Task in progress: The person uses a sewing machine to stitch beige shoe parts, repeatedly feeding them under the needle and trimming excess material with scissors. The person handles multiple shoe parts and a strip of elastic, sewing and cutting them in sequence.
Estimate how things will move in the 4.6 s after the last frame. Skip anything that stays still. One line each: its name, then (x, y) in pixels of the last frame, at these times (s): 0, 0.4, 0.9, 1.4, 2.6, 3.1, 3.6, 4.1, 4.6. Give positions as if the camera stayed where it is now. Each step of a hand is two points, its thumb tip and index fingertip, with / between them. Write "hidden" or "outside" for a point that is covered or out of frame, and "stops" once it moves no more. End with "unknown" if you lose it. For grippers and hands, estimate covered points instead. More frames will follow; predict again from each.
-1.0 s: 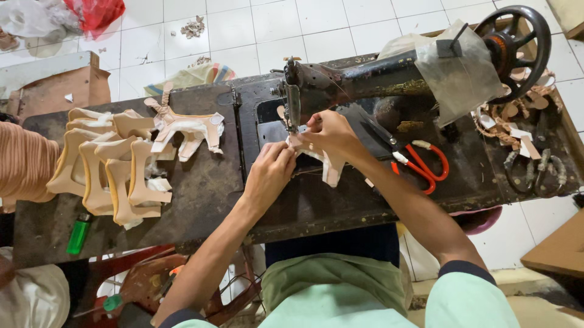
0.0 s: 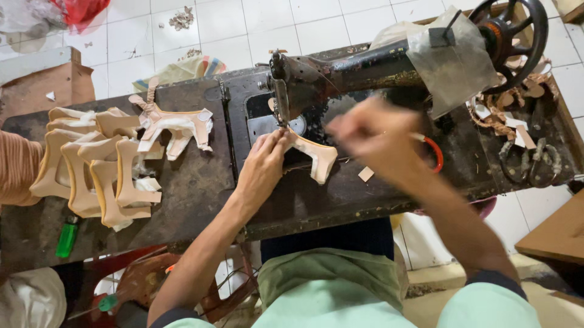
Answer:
beige shoe part with white lining: (308, 148) (309, 149) (309, 145) (301, 148) (307, 133) (307, 134) (303, 133) (294, 135) (293, 135)
left hand: (280, 159)/(286, 135) (282, 166)/(289, 135) (280, 173)/(287, 138) (277, 177)/(280, 141) (275, 145)/(285, 130) (276, 145)/(285, 129) (289, 146)/(283, 138) (277, 135)/(275, 128) (278, 130)/(271, 119)
right hand: (350, 125)/(359, 124) (525, 26)/(528, 18) (525, 51)/(530, 41) (297, 95)/(292, 79) (514, 34)/(515, 33) (504, 79)/(530, 72) (297, 86)/(295, 41) (300, 93)/(295, 42) (297, 84)/(296, 49)

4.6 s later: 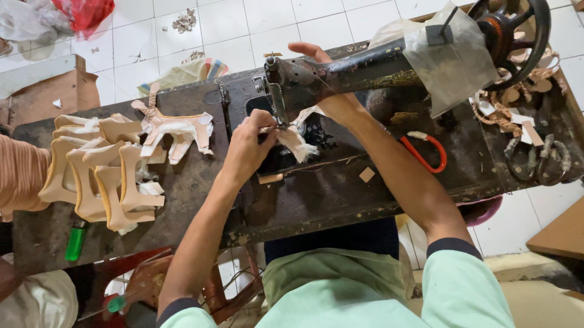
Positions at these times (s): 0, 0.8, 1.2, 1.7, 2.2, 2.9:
beige shoe part with white lining: (292, 137) (296, 133) (298, 133) (299, 130) (299, 130) (275, 124)
black sewing machine handwheel: (511, 38) (511, 38) (511, 38) (511, 38) (511, 38) (505, 27)
left hand: (277, 132)/(269, 121) (278, 131)/(269, 122) (279, 131)/(272, 126) (280, 131)/(273, 128) (278, 132)/(271, 128) (291, 148)/(283, 137)
right hand: (294, 85)/(292, 50) (305, 105)/(301, 86) (305, 104)/(304, 91) (302, 99)/(303, 92) (300, 92)/(298, 79) (523, 22)/(543, 7)

